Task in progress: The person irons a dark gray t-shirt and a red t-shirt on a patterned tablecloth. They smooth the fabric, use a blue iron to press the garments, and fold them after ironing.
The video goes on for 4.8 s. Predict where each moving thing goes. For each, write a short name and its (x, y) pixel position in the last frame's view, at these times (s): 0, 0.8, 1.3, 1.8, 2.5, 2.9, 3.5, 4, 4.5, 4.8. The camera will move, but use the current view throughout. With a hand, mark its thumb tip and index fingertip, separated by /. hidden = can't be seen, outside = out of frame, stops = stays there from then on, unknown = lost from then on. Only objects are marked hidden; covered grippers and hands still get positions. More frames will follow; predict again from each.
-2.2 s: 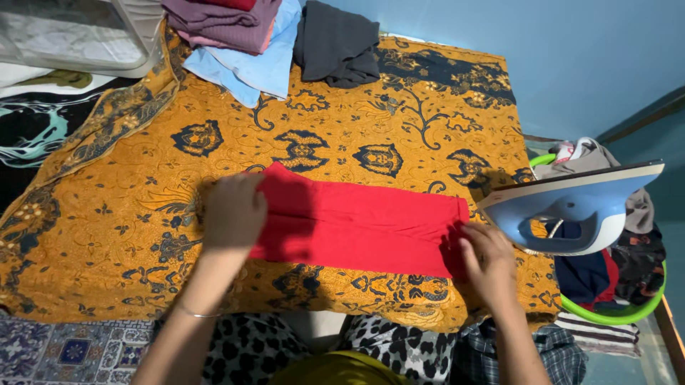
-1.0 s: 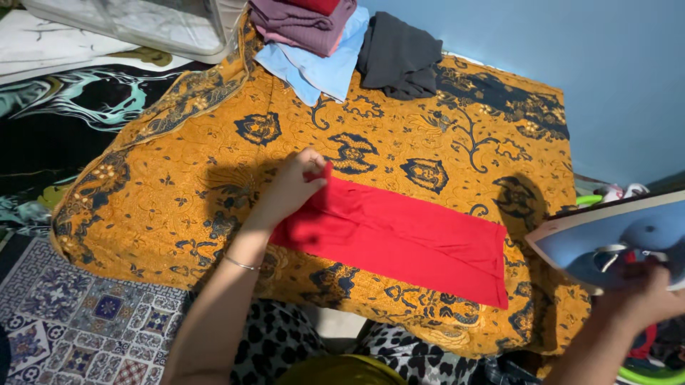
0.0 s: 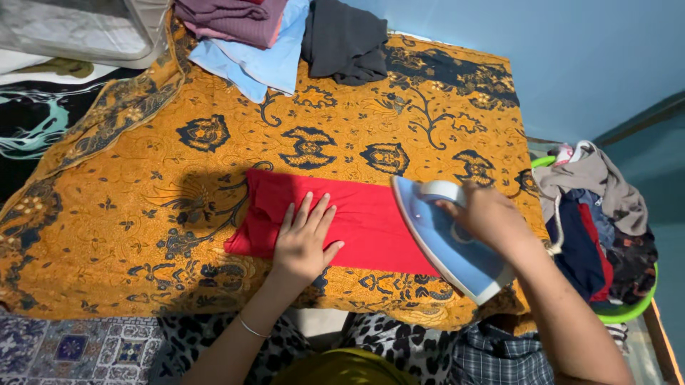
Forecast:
blue and white iron: (452, 235) (317, 214) (301, 229) (352, 248) (530, 242) (565, 152) (550, 166) (544, 172) stops
red t-shirt: (348, 222) (326, 248) (302, 252) (355, 220) (355, 220) (355, 220) (355, 220) (355, 220) (341, 217) (327, 221)
left hand: (341, 245)/(331, 207) (235, 231)/(236, 212) (214, 245)/(224, 220) (270, 213)/(270, 193) (322, 218)/(305, 188) (320, 217)/(303, 186) (400, 246)/(394, 209) (426, 257)/(418, 221) (403, 224)/(403, 205) (386, 233)/(368, 190)
right hand: (443, 206)/(471, 194) (305, 194)/(315, 169) (291, 204)/(303, 179) (348, 228)/(360, 204) (540, 222)/(555, 212) (569, 174)/(579, 172) (546, 205)/(583, 204) (463, 226)/(478, 213) (434, 227)/(436, 203) (416, 242)/(412, 225)

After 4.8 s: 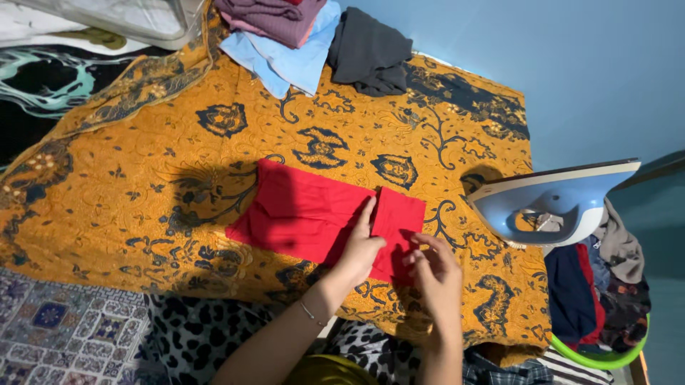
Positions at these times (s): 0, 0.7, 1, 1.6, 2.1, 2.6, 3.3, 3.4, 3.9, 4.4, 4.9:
blue and white iron: (551, 203) (551, 203) (550, 189) (408, 227) (437, 222) (391, 259) (520, 214) (525, 224) (528, 243) (521, 245) (329, 194)
red t-shirt: (332, 219) (317, 212) (317, 212) (317, 212) (317, 212) (317, 212) (326, 218) (326, 216) (326, 211) (289, 209) (267, 203)
left hand: (387, 241)/(374, 197) (355, 232)/(345, 188) (383, 234)/(383, 204) (376, 272)/(370, 255) (342, 245)/(339, 222) (324, 229)/(323, 205) (412, 258)/(412, 234) (407, 246)/(409, 224) (415, 235)/(412, 224) (271, 199)/(287, 179) (233, 191)/(242, 164)
right hand: (416, 254)/(414, 236) (539, 245)/(570, 243) (550, 214)/(558, 204) (413, 204)/(435, 191) (437, 204)/(462, 191) (408, 261)/(405, 233) (539, 240)/(548, 231) (537, 252)/(551, 240) (526, 270)/(557, 256) (529, 265)/(541, 251) (349, 176)/(366, 159)

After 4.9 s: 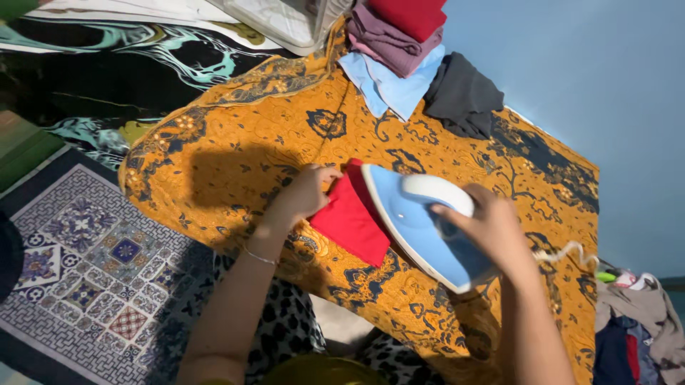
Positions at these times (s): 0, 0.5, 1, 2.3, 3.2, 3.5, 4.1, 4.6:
blue and white iron: (428, 225) (432, 221) (431, 226) (378, 232) (536, 334) (546, 344) (465, 270) (462, 267)
red t-shirt: (353, 217) (369, 215) (363, 217) (359, 188) (358, 212) (433, 232) (393, 266) (398, 259)
left hand: (323, 198)/(336, 177) (353, 218)/(358, 202) (348, 183)/(348, 187) (322, 176)/(314, 179) (398, 227)/(401, 202) (421, 227)/(446, 198) (363, 222)/(372, 203) (355, 251)/(358, 249)
right hand: (440, 214)/(457, 202) (425, 186)/(449, 185) (426, 195)/(452, 193) (371, 228)/(388, 204) (559, 343)/(570, 342) (572, 353)/(582, 354) (476, 262)/(496, 246) (461, 240)/(486, 228)

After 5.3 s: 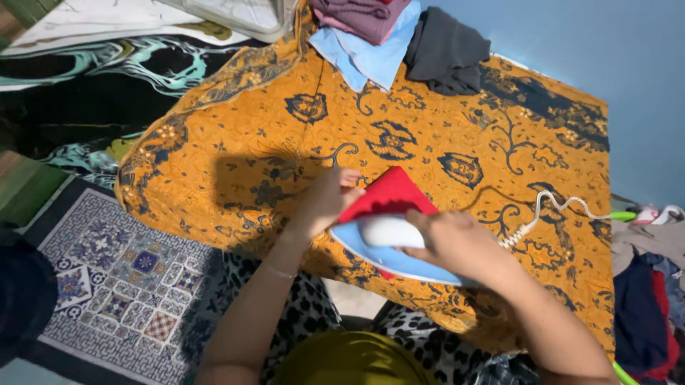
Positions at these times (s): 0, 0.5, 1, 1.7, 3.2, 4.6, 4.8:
blue and white iron: (398, 248) (544, 241) (560, 192) (584, 195) (632, 185) stops
red t-shirt: (391, 203) (395, 226) (274, 120) (266, 114) stops
red pants: (664, 310) (664, 310) (664, 310) (664, 310) (502, 262) (465, 193) (566, 123)
left hand: (362, 191)/(358, 177) (401, 212)/(406, 199) (270, 120)/(263, 102) (349, 163)/(329, 128) (522, 258)/(542, 231) (468, 172)/(462, 160) (595, 28)/(607, 8)
right hand: (400, 249)/(409, 219) (571, 251)/(579, 241) (580, 213)/(600, 199) (595, 216)/(615, 209) (624, 296)/(631, 222) (589, 186)/(607, 179) outside

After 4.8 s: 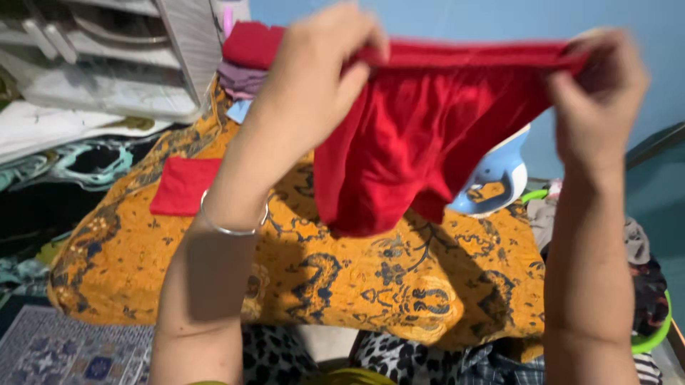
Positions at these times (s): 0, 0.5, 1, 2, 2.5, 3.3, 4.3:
red pants: (428, 128) (460, 126) (365, 182) (338, 235) (343, 230) (340, 228) (341, 219)
right hand: (545, 79)/(561, 71) (625, 68)/(612, 68) (354, 80)/(347, 68) (444, 271)/(437, 260) (452, 238)/(454, 240) (469, 257)/(463, 245) (466, 248)/(471, 229)

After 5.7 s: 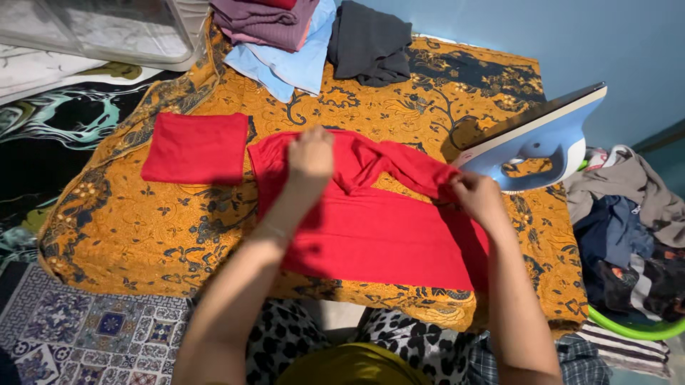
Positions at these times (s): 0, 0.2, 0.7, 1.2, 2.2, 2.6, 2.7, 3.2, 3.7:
red pants: (364, 214) (365, 215) (359, 211) (389, 219) (390, 228) (406, 208) (434, 180) (532, 244) (577, 257)
left hand: (327, 149)/(327, 142) (300, 136)/(303, 131) (296, 126)/(301, 115) (290, 180)/(294, 163) (367, 199)/(367, 192) (361, 167)/(370, 158) (362, 148)/(373, 137) (358, 190)/(346, 176) (339, 261)/(331, 246)
right hand: (453, 184)/(448, 184) (445, 182)/(447, 175) (392, 157)/(394, 149) (522, 225)/(519, 206) (498, 223)/(504, 219) (556, 231)/(555, 223) (600, 233)/(596, 225) outside outside

